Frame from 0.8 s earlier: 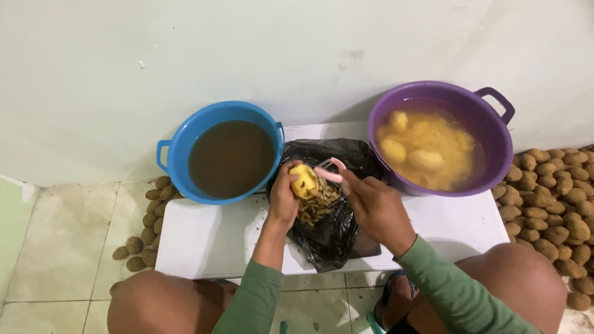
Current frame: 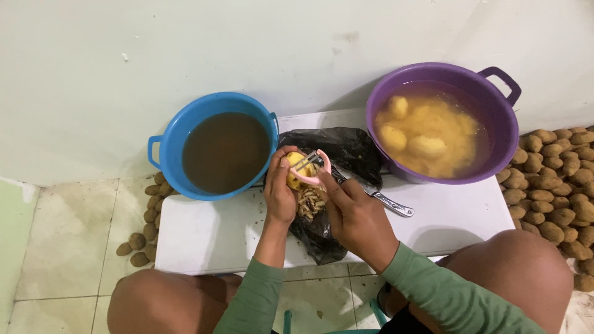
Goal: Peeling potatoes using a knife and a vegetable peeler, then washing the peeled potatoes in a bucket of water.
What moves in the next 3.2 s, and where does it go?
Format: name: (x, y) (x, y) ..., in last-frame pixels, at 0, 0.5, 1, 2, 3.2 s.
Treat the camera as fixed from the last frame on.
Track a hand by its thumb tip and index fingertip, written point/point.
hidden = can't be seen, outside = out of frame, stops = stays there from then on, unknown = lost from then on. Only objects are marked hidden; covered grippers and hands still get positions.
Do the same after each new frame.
partly peeled yellow potato: (298, 170) (289, 168) (272, 158) (283, 167) (281, 175)
pink vegetable peeler: (313, 171) (307, 173) (307, 174) (302, 177) (302, 180)
left hand: (282, 162)/(293, 150) (273, 161)/(283, 149) (252, 157)/(254, 141) (263, 157)/(281, 150) (264, 164)/(283, 164)
right hand: (330, 199)/(320, 173) (325, 202)/(315, 173) (322, 202)/(315, 177) (320, 206)/(309, 184) (320, 209)/(312, 182)

